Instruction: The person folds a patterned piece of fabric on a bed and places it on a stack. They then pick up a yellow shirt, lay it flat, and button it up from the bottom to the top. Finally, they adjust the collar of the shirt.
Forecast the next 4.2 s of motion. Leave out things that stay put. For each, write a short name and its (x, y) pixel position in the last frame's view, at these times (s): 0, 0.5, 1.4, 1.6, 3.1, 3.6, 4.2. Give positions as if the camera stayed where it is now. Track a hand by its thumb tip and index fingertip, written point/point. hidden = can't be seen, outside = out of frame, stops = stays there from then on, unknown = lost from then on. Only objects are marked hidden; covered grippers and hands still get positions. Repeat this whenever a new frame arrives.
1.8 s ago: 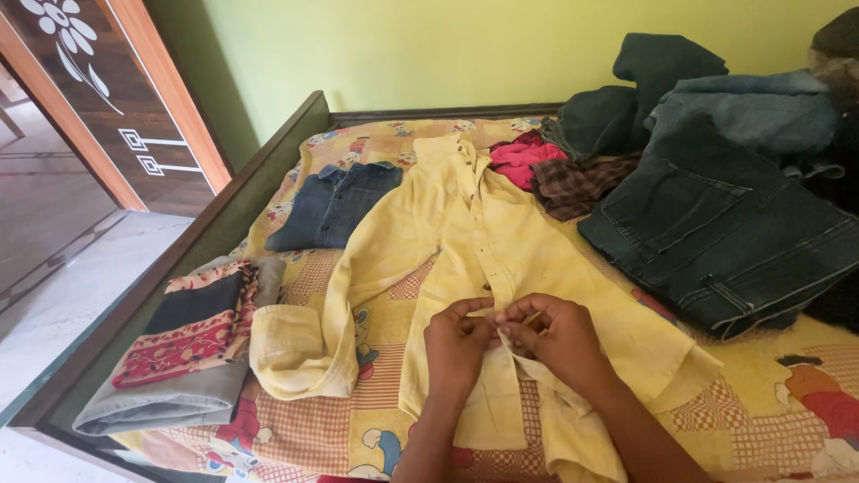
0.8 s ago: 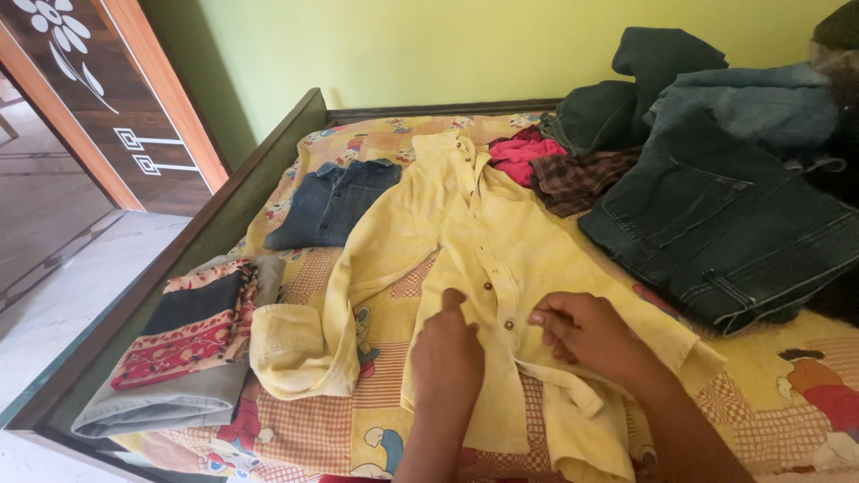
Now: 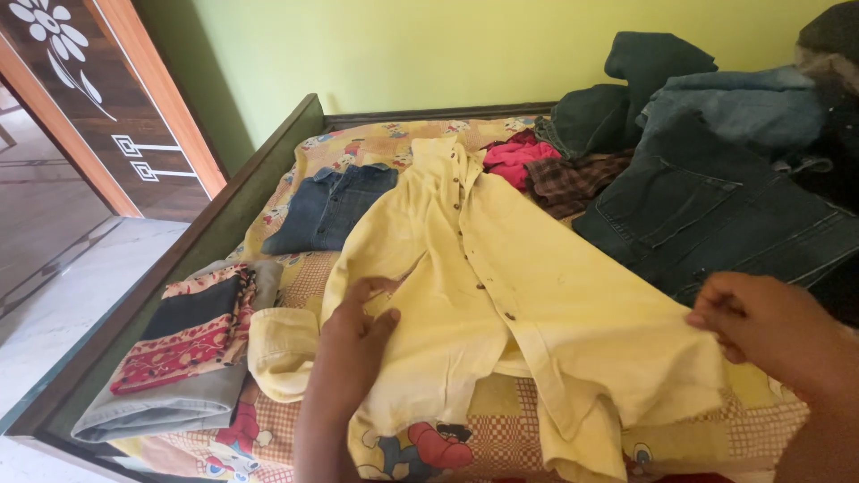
yellow button-up shirt: (490, 284) (485, 307) stops
left hand: (396, 314)/(390, 288) (479, 324)/(474, 324) (490, 329)/(489, 329) (494, 328)/(496, 332) (486, 319)/(452, 287) (480, 314)/(457, 277) (493, 316)/(465, 292)
right hand: (689, 321)/(705, 324) (546, 312)/(557, 308) (513, 327)/(511, 327) (515, 324)/(514, 325) (494, 330)/(502, 325) (496, 323)/(499, 317) (504, 316)/(500, 314)

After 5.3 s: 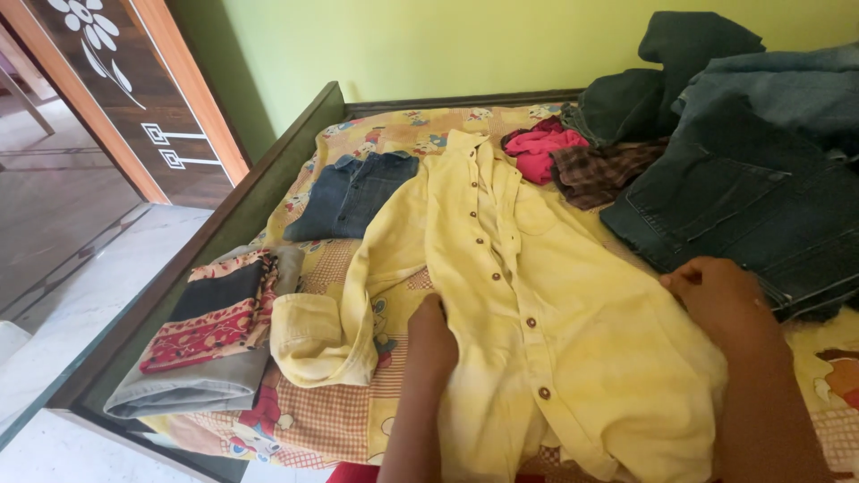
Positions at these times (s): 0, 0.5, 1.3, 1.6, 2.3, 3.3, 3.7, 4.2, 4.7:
yellow button-up shirt: (518, 298) (528, 298) (505, 321) (509, 323) (508, 320) (506, 322) stops
left hand: (444, 314)/(448, 303) (397, 292)/(399, 291) (497, 310)/(494, 309) (499, 323)/(496, 322) (492, 305)/(492, 306) (501, 301)/(485, 281) (491, 308)/(469, 277) (477, 315)/(455, 278) (373, 291)/(362, 296)
right hand: (663, 282)/(678, 285) (660, 265)/(678, 275) (515, 287)/(532, 314) (521, 320)/(535, 321) (513, 314)/(518, 307) (502, 312)/(505, 306) (505, 317)/(510, 307) (520, 309)/(516, 294) (618, 289)/(633, 284)

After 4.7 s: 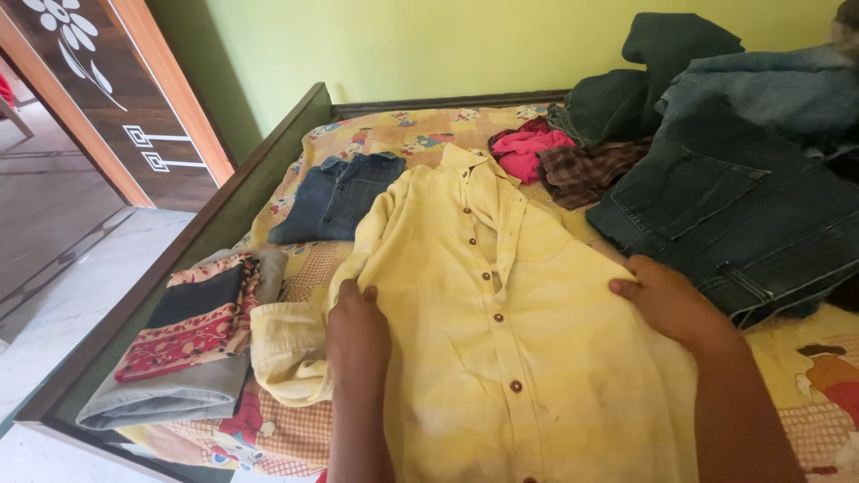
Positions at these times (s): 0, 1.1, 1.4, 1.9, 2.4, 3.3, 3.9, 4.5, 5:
yellow button-up shirt: (499, 325) (509, 347) (510, 347) (513, 346) (512, 347) (510, 344) (511, 347) (509, 344) (516, 347)
left hand: (369, 290)/(358, 295) (502, 342)/(497, 341) (497, 329)/(504, 328) (501, 323)/(506, 318) (498, 318)/(497, 317) (504, 312)/(490, 299) (506, 322)/(490, 296) (501, 313)/(472, 288) (513, 358)/(498, 342)
right hand: (610, 285)/(625, 280) (526, 343)/(522, 337) (524, 331)/(519, 324) (530, 325)/(530, 305) (516, 321)/(523, 289) (521, 316)/(542, 290) (520, 319)/(542, 291) (515, 317)/(540, 289) (544, 313)/(529, 299)

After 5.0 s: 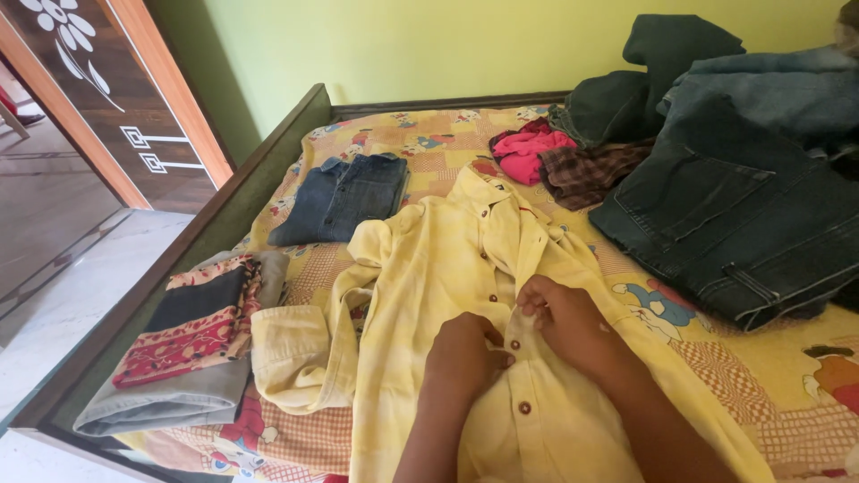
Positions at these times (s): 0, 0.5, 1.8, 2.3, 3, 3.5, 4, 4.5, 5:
yellow button-up shirt: (513, 352) (514, 353) (511, 350) (511, 352) (511, 353) (512, 353) (512, 356) (512, 353) (496, 343)
left hand: (510, 363)/(494, 346) (541, 410)/(508, 428) (500, 281)/(499, 275) (504, 284)/(489, 270) (505, 284)/(495, 267) (502, 285)/(472, 266) (505, 298)/(470, 271) (402, 290)/(380, 293) (322, 262)/(322, 252)
right hand: (541, 317)/(526, 304) (535, 312)/(509, 289) (514, 286)/(514, 274) (515, 289)/(517, 275) (509, 293)/(516, 273) (510, 291)/(523, 273) (519, 300)/(512, 282) (587, 299)/(610, 303) (684, 245)/(674, 235)

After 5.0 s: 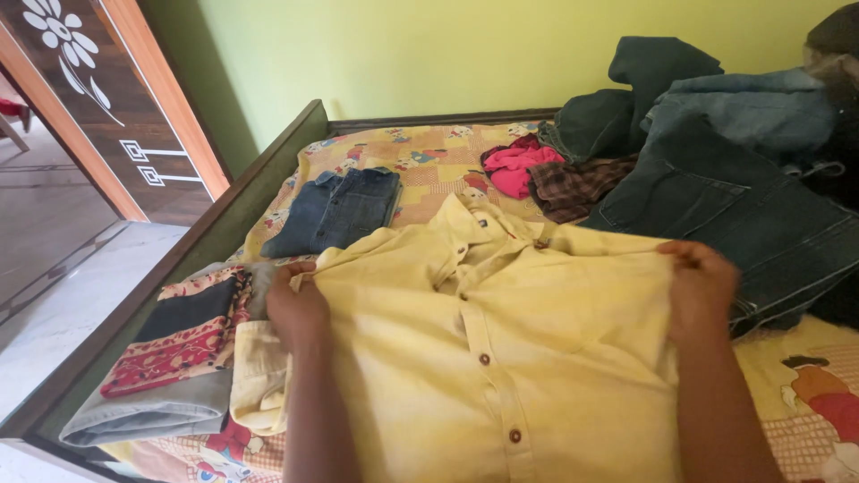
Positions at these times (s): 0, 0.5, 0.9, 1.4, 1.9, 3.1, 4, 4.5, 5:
yellow button-up shirt: (490, 356) (502, 363) (507, 378) (512, 379) (507, 372) (514, 376) stops
left hand: (320, 278)/(319, 268) (386, 314)/(357, 265) (364, 328)/(350, 310) (476, 284)/(465, 279) (466, 292)/(457, 255) (488, 315)/(477, 313) (489, 299)/(487, 296) (493, 300)/(487, 296) (488, 290)/(486, 283)
right hand: (671, 258)/(661, 249) (634, 290)/(614, 265) (617, 321)/(625, 311) (537, 292)/(529, 279) (510, 293)/(501, 284) (514, 314)/(520, 296) (506, 297)/(523, 275) stops

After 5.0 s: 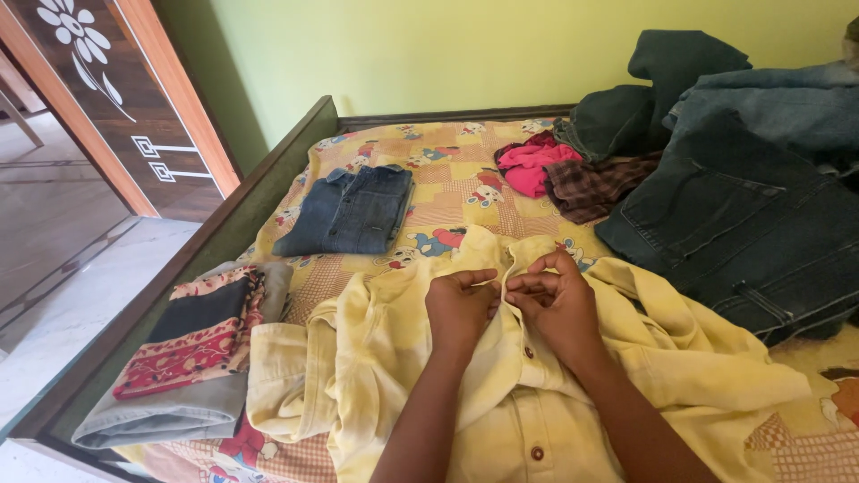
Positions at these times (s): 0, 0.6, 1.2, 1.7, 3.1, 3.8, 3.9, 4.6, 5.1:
left hand: (495, 284)/(493, 277) (500, 295)/(493, 261) (489, 318)/(482, 292) (420, 292)/(394, 294) (474, 279)/(472, 269) (514, 331)/(503, 314) (509, 328)/(501, 316) (500, 319)/(497, 320) (509, 299)/(510, 297)
right hand: (510, 297)/(531, 272) (510, 300)/(529, 273) (539, 313)/(528, 281) (589, 306)/(605, 286) (542, 335)/(526, 326) (548, 328)/(527, 324) (547, 316)/(532, 306) (516, 303)/(526, 309) (522, 301)/(530, 288)

